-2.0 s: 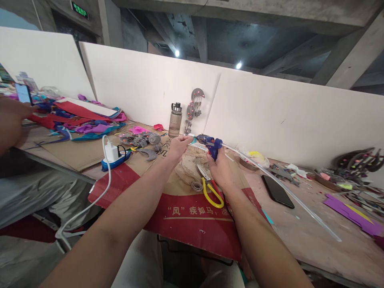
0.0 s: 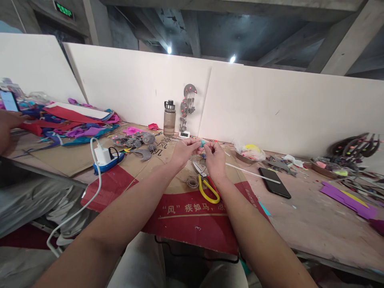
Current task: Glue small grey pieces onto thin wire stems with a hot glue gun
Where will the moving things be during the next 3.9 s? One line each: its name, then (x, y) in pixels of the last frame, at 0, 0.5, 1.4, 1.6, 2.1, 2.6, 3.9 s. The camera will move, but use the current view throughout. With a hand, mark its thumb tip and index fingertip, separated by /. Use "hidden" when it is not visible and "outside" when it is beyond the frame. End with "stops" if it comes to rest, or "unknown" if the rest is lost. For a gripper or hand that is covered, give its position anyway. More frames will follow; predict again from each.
left hand: (204, 143)/(203, 144) (203, 144)/(202, 146) (201, 147)/(201, 147) (200, 147)/(201, 147) (199, 148)/(200, 148) (200, 148)/(201, 148) (200, 151)/(199, 152)

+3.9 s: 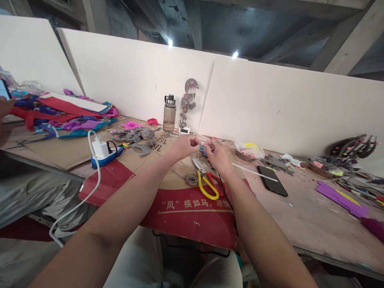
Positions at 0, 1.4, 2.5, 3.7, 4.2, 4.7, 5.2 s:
left hand: (201, 147)/(200, 148) (199, 146)/(200, 148) (191, 144)/(189, 148) (192, 146)/(193, 146) (196, 144)/(197, 149) (199, 150)/(201, 150) (200, 152)/(201, 154)

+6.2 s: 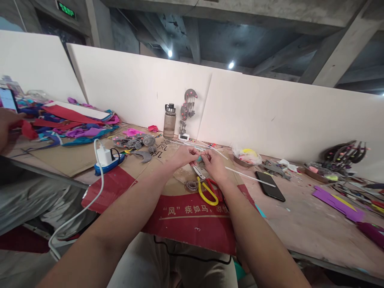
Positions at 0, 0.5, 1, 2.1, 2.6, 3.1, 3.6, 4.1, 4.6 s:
blue hot glue gun: hidden hidden hidden (213, 160) (216, 138) (211, 140) (207, 142) stops
small teal and grey piece: (199, 158) (199, 159) (199, 153) (194, 141) (191, 139) stops
left hand: (200, 158)/(200, 158) (203, 158)/(201, 158) (197, 154)/(198, 154) (193, 139)/(191, 141) (190, 137)/(188, 137) stops
right hand: (203, 156)/(202, 157) (203, 156)/(202, 157) (203, 154)/(203, 158) (211, 163)/(215, 164) (214, 149)/(219, 146) unknown

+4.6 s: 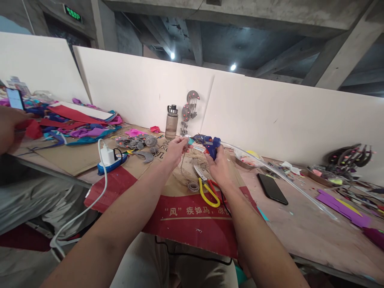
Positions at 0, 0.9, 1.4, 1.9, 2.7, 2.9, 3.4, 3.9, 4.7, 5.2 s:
blue hot glue gun: (209, 144) (212, 157) (213, 164) stops
small teal and grey piece: (191, 142) (193, 140) (200, 146) (204, 151) (207, 150) (208, 150) (207, 150) (208, 150) (205, 153) (206, 155)
left hand: (191, 139)/(188, 141) (192, 140)/(191, 141) (199, 147)/(201, 147) (203, 150)/(204, 148) (207, 151)/(206, 151) (207, 153)/(207, 151) (208, 151)/(206, 152) (208, 151)/(206, 152) (205, 153)/(204, 155) (206, 151)/(206, 155)

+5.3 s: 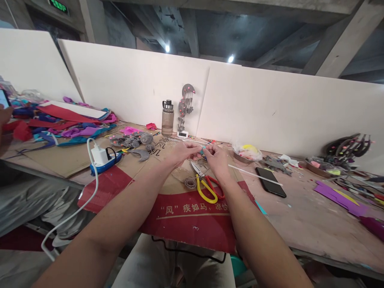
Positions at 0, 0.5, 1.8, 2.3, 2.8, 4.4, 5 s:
blue hot glue gun: (210, 160) (210, 160) hidden (205, 137) (202, 140) hidden (224, 164)
small teal and grey piece: (202, 150) (195, 143) (183, 129) (185, 131) (186, 132) (195, 136) (202, 142)
left hand: (203, 149)/(202, 152) (194, 141)/(192, 143) (182, 128)/(181, 130) (182, 131)/(182, 132) (185, 131)/(184, 133) (193, 138)/(192, 138) (202, 143)/(201, 143)

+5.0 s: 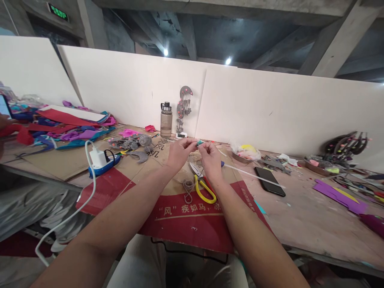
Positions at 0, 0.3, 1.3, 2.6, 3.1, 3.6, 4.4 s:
blue hot glue gun: (221, 164) (221, 164) hidden hidden hidden (212, 141) (200, 142)
small teal and grey piece: (200, 142) (201, 143) (199, 147) (170, 129) (183, 135) (183, 137) (184, 139)
left hand: (199, 144)/(199, 143) (200, 144)/(200, 145) (196, 150)/(197, 149) (169, 128)/(169, 130) (182, 133)/(182, 135) (183, 136)/(182, 139) (184, 137)/(182, 140)
right hand: (200, 145)/(201, 148) (201, 146)/(200, 149) (201, 148)/(201, 147) (194, 152)/(191, 158) unknown

